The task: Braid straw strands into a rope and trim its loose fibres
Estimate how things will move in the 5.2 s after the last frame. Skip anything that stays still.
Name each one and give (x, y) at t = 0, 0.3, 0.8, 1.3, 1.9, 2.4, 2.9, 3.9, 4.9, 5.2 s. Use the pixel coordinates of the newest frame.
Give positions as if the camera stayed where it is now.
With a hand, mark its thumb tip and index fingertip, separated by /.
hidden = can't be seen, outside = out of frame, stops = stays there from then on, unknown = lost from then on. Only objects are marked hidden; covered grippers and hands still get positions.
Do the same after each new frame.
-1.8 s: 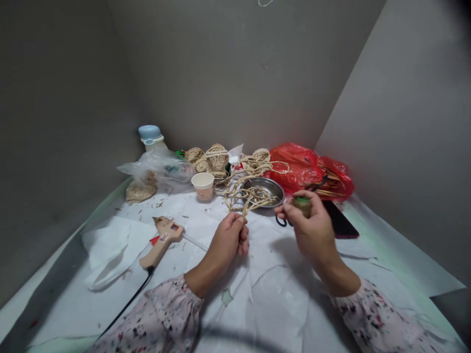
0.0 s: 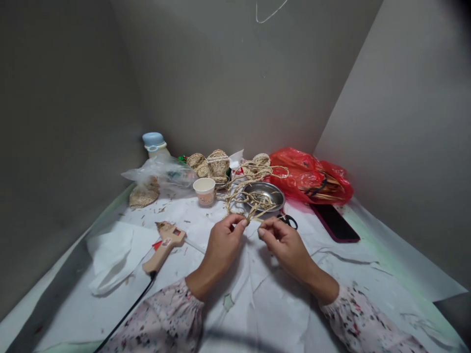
left hand: (245, 222)/(249, 226) (251, 227)/(253, 234) (254, 227)/(251, 236) (259, 231)/(257, 243) (257, 232)/(257, 240) (247, 226)/(250, 232) (248, 235)/(253, 239) (235, 216)/(237, 223) (238, 219)/(241, 226) (249, 244)/(255, 246)
right hand: (262, 231)/(260, 234) (259, 231)/(255, 231) (257, 231)/(255, 231) (261, 229)/(258, 236) (260, 228)/(258, 235) (259, 237)/(256, 242) (266, 228)/(261, 231) (257, 247)/(251, 247) (256, 248)/(250, 249) (267, 231)/(262, 231)

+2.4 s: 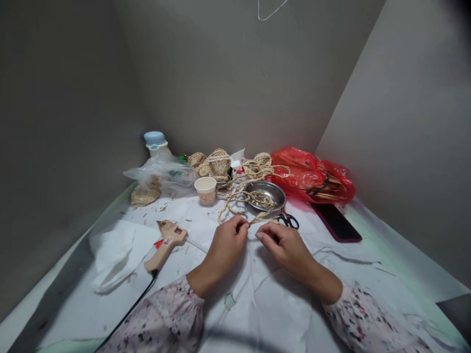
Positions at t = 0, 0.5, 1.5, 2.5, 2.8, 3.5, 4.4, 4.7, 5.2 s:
left hand: (248, 225)/(251, 232) (249, 234)/(254, 238) (236, 215)/(238, 222) (239, 218)/(242, 225) (250, 243)/(256, 245) (248, 235)/(253, 237) (253, 220)/(251, 228) (256, 222)/(253, 229) (267, 224)/(266, 227)
right hand: (260, 236)/(258, 241) (267, 227)/(263, 230) (258, 247)/(252, 246) (257, 247)/(251, 248) (269, 230)/(263, 230) (260, 240)/(254, 242) (256, 242)/(246, 249) (247, 253)/(247, 240) (261, 238)/(261, 241)

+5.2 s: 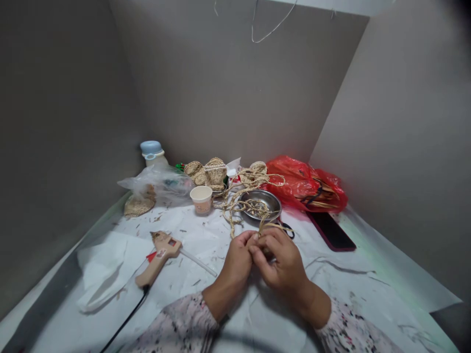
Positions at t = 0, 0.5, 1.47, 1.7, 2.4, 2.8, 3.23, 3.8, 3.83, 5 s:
left hand: (263, 236)/(262, 239) (258, 232)/(257, 241) (254, 231)/(251, 240) (254, 231)/(251, 239) (261, 243)/(266, 249) (266, 245)/(268, 251) (266, 248)/(268, 252) (270, 248)/(271, 250) (269, 247)/(270, 250) (255, 234)/(253, 238)
right hand: (256, 251)/(257, 254) (264, 239)/(269, 253) (274, 231)/(269, 234) (266, 236)/(257, 225) (258, 237)/(258, 238) (261, 243)/(256, 231) (260, 249)/(254, 233) (268, 266)/(260, 248) (267, 265)/(259, 248) (299, 235)/(298, 231)

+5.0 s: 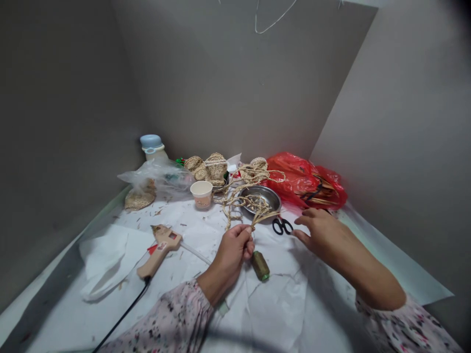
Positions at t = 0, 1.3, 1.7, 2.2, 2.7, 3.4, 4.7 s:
left hand: (254, 228)/(252, 232) (243, 221)/(241, 225) (244, 222)/(242, 226) (238, 221)/(239, 224) (238, 221)/(239, 225) (251, 226)/(252, 228) (251, 227)/(253, 226)
right hand: (297, 229)/(297, 225) (284, 283)/(278, 285) (240, 248)/(242, 231) (263, 262)/(264, 274) (283, 264)/(284, 279) (250, 234)/(250, 243) (250, 233)/(250, 238)

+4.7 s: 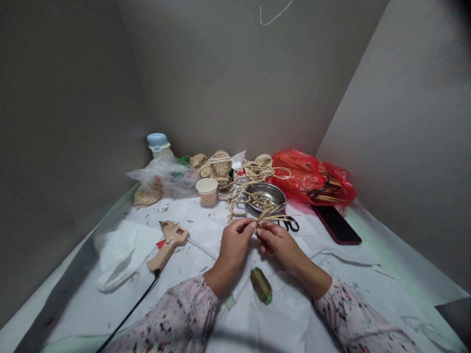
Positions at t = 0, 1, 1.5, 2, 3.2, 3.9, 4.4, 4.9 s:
black-handled scissors: (288, 223) (288, 223) (288, 223) (288, 223) (295, 237) (287, 242) (275, 240) (269, 239)
left hand: (256, 224)/(258, 222) (258, 228)/(258, 227) (251, 225)/(249, 226) (258, 230)/(261, 229) (250, 224)/(250, 228) stops
right hand: (255, 229)/(255, 234) (254, 234)/(262, 246) (262, 225)/(258, 231) (254, 241)/(247, 243) (300, 243)/(290, 230) (293, 248)/(278, 239) (280, 245)/(267, 241) (272, 243)/(262, 246)

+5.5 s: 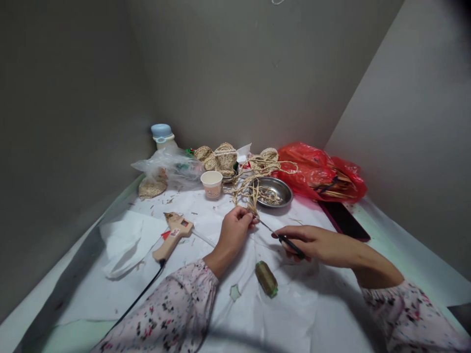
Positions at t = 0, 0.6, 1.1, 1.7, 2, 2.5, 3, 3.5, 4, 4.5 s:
black-handled scissors: (280, 237) (277, 233) (274, 231) stops
left hand: (255, 214)/(252, 218) (258, 221)/(257, 224) stops
right hand: (286, 243)/(271, 243) (276, 235)/(273, 244) (273, 232)/(274, 243) (271, 235)/(277, 245) (270, 235)/(272, 244) (269, 236)/(274, 243) (265, 240)/(271, 244) stops

